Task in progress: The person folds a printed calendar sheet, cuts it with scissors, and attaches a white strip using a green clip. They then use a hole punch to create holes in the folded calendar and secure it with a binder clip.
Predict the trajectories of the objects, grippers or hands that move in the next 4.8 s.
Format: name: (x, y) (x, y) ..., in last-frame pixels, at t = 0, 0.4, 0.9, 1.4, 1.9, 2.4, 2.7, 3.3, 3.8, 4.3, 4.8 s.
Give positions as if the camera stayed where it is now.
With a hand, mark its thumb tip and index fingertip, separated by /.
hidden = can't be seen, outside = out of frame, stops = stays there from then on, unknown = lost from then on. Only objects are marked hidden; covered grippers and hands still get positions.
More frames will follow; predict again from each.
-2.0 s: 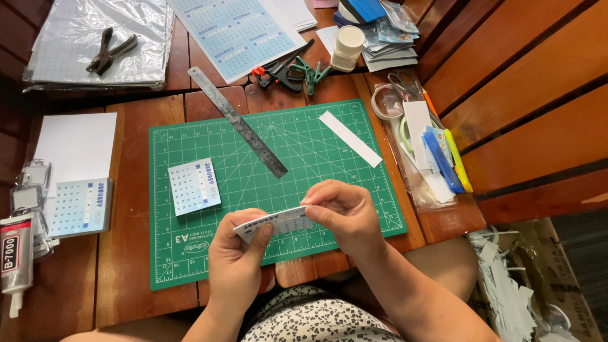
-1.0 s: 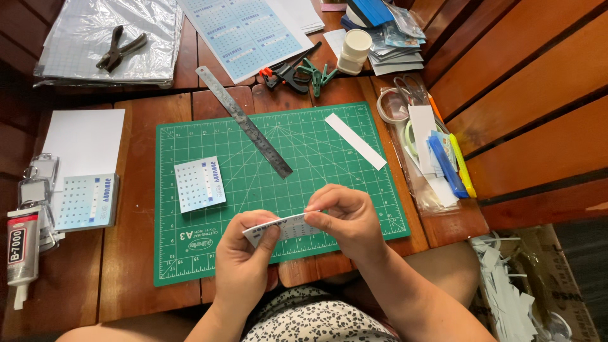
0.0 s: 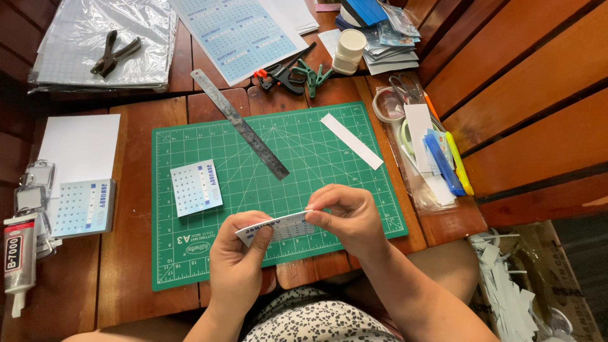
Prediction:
thin stack of January calendar cards: (276, 228) (275, 228) (273, 227) (272, 218) (275, 221) (272, 221) (274, 222) (200, 196) (80, 185) (75, 214) (75, 214)
left hand: (267, 229)/(266, 228) (265, 230)/(264, 227) (263, 225)/(263, 226) (260, 227)/(259, 220) (261, 227)/(261, 222) (261, 228)/(261, 225) (264, 230)/(265, 227) (182, 194)/(156, 170) (53, 187)/(10, 174) (148, 190)/(130, 175) (202, 189)/(199, 159)
right hand: (307, 217)/(311, 213) (308, 220)/(311, 214) (325, 193)/(303, 201) (297, 222)/(294, 218) (300, 218)/(294, 211) (304, 216)/(301, 202) (306, 217)/(308, 206) (330, 190)/(322, 186) (321, 201)/(317, 196) stops

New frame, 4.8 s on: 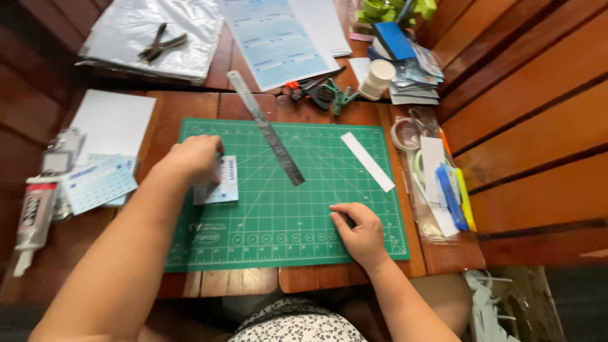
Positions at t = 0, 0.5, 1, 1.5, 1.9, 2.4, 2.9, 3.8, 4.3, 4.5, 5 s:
thick stack of January calendar cards: (218, 181) (219, 181) (219, 180) (219, 180) (218, 182) (262, 182) (309, 182) (315, 189) stops
left hand: (219, 182)/(221, 154) (218, 184)/(218, 162) (220, 185)/(220, 161) (220, 185)/(221, 159) (220, 184)/(219, 163) (288, 190)/(289, 194) (304, 188)/(276, 143) (303, 191)/(310, 167) (302, 191)/(305, 179) (303, 193)/(305, 181) (297, 179)/(302, 176)
right hand: (332, 213)/(330, 208) (333, 213)/(330, 208) (333, 213)/(330, 208) (333, 213)/(330, 208) (333, 214)/(330, 209) (297, 207)/(306, 156) (321, 191)/(325, 182) (320, 195)/(322, 170) (317, 196)/(346, 166) (320, 195)/(333, 176) (329, 189)/(336, 173)

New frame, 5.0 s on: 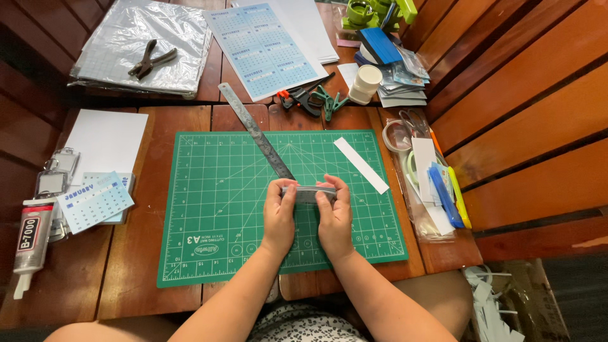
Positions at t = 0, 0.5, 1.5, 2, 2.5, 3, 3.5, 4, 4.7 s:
thick stack of January calendar cards: (309, 194) (309, 196) (297, 196) (303, 195) (328, 172) (323, 175) (312, 170) (305, 168) (307, 169)
steel ruler: (257, 136) (257, 136) (257, 136) (257, 136) (257, 136) (257, 136) (259, 146) stops
left hand: (291, 187)/(295, 184) (293, 184)/(301, 191) (296, 199)/(284, 174) (291, 201)/(303, 184) (312, 177)/(326, 161) (311, 188)/(311, 148) (271, 184)/(278, 159) (289, 170)/(303, 145) (286, 180)/(304, 157)
right hand: (323, 194)/(329, 178) (316, 204)/(327, 176) (310, 202)/(306, 191) (315, 200)/(310, 189) (338, 176)/(335, 163) (339, 179)/(334, 168) (324, 176)/(321, 162) (317, 173)/(312, 159) (317, 174)/(312, 160)

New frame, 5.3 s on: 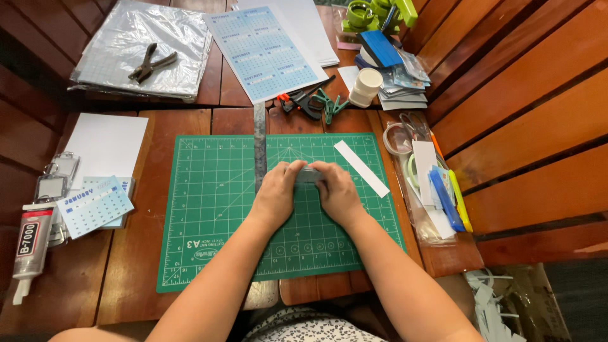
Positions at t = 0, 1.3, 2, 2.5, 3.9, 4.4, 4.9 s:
thick stack of January calendar cards: (308, 175) (311, 181) (311, 191) (298, 211) (278, 213) (224, 188) (227, 193)
left hand: (286, 182)/(304, 161) (287, 187)/(303, 169) (294, 199)/(291, 197) (303, 207)/(300, 209) (278, 208)/(277, 210) (222, 185)/(218, 191) (224, 190)/(225, 191)
right hand: (317, 181)/(312, 168) (316, 187)/(319, 169) (317, 199)/(313, 191) (316, 197)/(318, 178) (301, 236)/(296, 211) (305, 151)/(308, 138) (307, 110)/(308, 99)

